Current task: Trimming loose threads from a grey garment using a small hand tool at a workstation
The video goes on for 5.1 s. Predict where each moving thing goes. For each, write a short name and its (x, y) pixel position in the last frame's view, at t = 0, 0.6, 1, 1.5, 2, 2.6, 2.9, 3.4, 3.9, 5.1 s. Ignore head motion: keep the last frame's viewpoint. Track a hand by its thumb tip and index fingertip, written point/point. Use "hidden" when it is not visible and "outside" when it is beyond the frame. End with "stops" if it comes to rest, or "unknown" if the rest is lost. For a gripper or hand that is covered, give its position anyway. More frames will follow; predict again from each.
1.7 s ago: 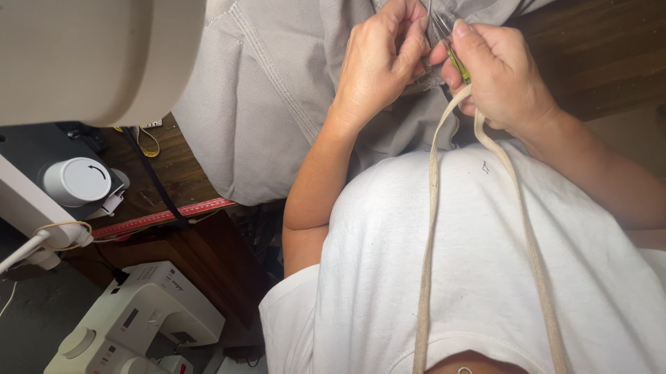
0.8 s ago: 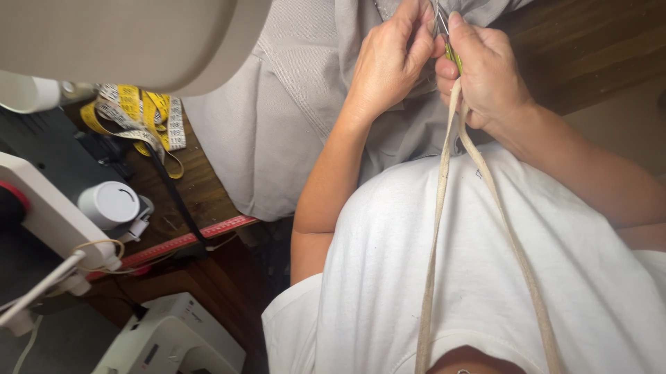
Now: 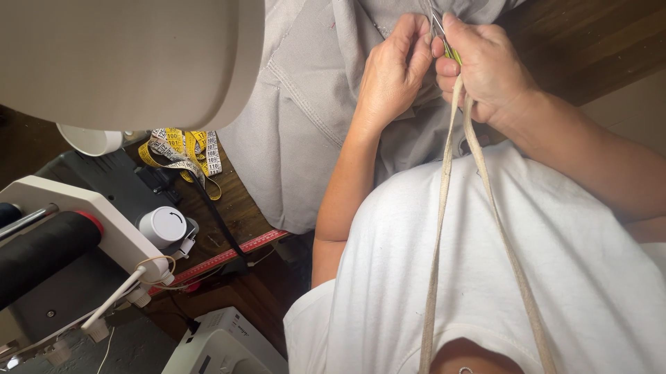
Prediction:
green-handled thread snips: (446, 43) (445, 41) (439, 39) (445, 34) (445, 34) (439, 28) (440, 22) (445, 18) (460, 23) (470, 76)
left hand: (428, 39)/(421, 47) (427, 32)/(421, 41) (419, 32)/(416, 42) (414, 23)/(408, 29) (412, 27)/(407, 29) (416, 24)/(403, 31) (420, 21)/(404, 31) (410, 28)/(401, 31) (414, 20)/(418, 33) (438, 56)/(436, 67)
right hand: (447, 11)/(439, 51) (448, 10)/(440, 48) (441, 12)/(437, 49) (450, 2)/(435, 45) (443, 2)/(440, 45) outside/(429, 33) outside/(431, 28) outside/(436, 24) (439, 27)/(444, 21) (471, 55)/(461, 93)

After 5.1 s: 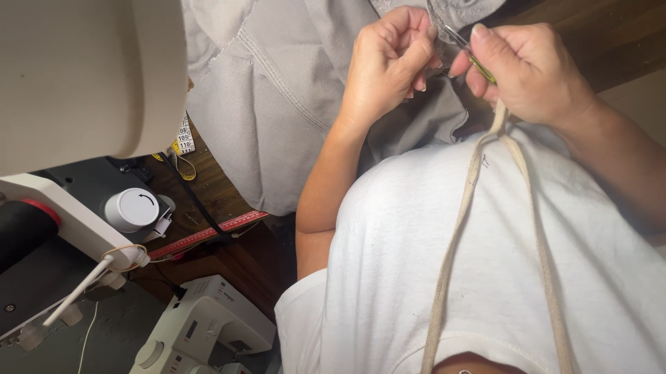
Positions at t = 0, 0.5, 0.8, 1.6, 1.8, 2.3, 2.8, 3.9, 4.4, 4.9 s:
green-handled thread snips: (469, 54) (474, 54) (470, 52) (459, 36) (458, 33) (460, 33) (470, 43) (465, 37) stops
left hand: (433, 30)/(431, 43) (432, 35)/(433, 45) (433, 33)/(431, 44) (428, 38)/(430, 46) (431, 7)/(427, 41) (429, 25)/(428, 38) (428, 23)/(428, 38) (427, 21)/(425, 39) (431, 16)/(426, 37) (429, 26)/(426, 40)
right hand: (473, 29)/(457, 74) (476, 27)/(462, 75) (474, 24)/(460, 72) (460, 19)/(454, 64) (461, 17)/(452, 61) (461, 21)/(460, 65) (470, 15)/(462, 62) (464, 9)/(457, 57) (465, 11)/(458, 60) (466, 0)/(457, 54)

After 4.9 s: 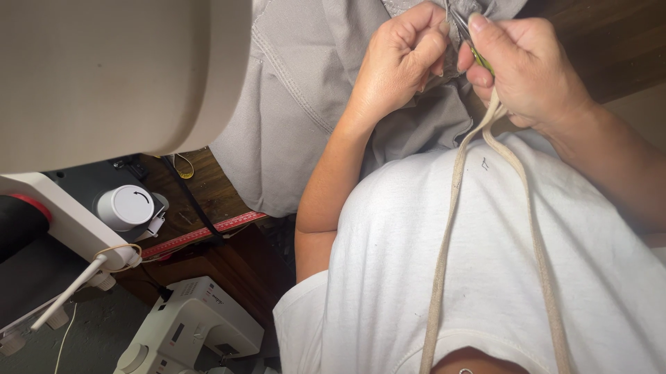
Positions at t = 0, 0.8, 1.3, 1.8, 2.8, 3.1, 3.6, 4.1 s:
green-handled thread snips: (471, 48) (471, 46) (461, 34) (469, 46) (496, 15) (528, 15) (474, 33) (470, 35)
grey garment: (331, 93) (329, 91) (328, 92) (330, 89) (342, 78) (348, 69) (340, 70) (334, 74)
left hand: (439, 37)/(436, 50) (435, 37)/(433, 48) (436, 38)/(431, 50) (438, 38)/(434, 50) outside/(431, 10) (441, 3)/(438, 13) outside/(437, 14) (437, 7)/(433, 23)
right hand: (475, 14)/(463, 65) (474, 14)/(461, 61) (467, 25)/(463, 69) (472, 9)/(460, 58) (469, 15)/(476, 7) (500, 9)/(511, 1) (477, 4)/(462, 54) (474, 1)/(458, 54)

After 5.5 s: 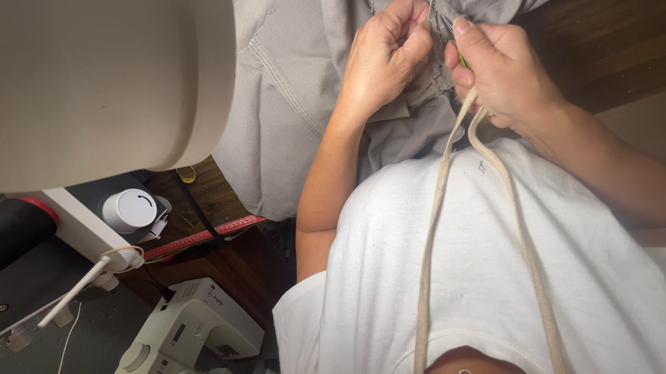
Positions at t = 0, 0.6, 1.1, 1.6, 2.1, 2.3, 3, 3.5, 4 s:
green-handled thread snips: (457, 49) (451, 39) (453, 41) (451, 40) (450, 36) (452, 39) (450, 33) (439, 28) (442, 30)
left hand: (424, 30)/(419, 40) (425, 31)/(419, 41) (424, 31)/(418, 37) (425, 33)/(415, 40) (421, 8)/(409, 15) (409, 11)/(405, 22) stops
right hand: (458, 21)/(451, 64) (451, 12)/(444, 57) (456, 15)/(448, 58) (453, 2)/(444, 49) outside/(441, 48) (458, 1)/(439, 53) outside/(440, 45) outside/(432, 44) outside/(433, 41)

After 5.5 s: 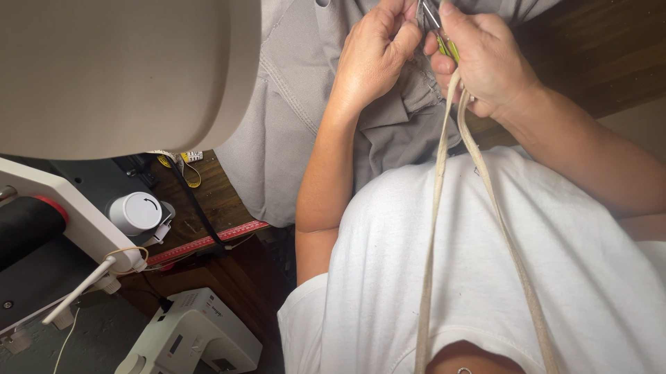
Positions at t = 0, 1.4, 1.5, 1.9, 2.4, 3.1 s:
left hand: (411, 27)/(409, 33) (412, 5)/(407, 20) (412, 3)/(404, 28) outside/(408, 34) outside/(405, 34) (413, 10)/(408, 27)

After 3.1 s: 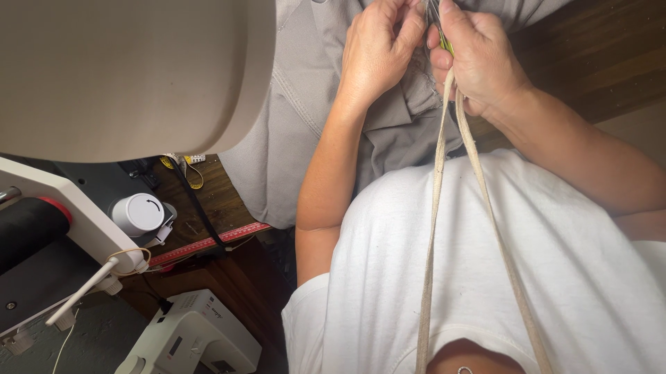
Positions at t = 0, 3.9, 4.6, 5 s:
green-handled thread snips: (441, 34) (529, 218) stops
grey garment: (343, 104) (389, 131) (393, 134) (394, 138)
right hand: outside/(434, 42) (492, 46)/(453, 57) (456, 106)/(454, 87) (461, 97)/(455, 83)

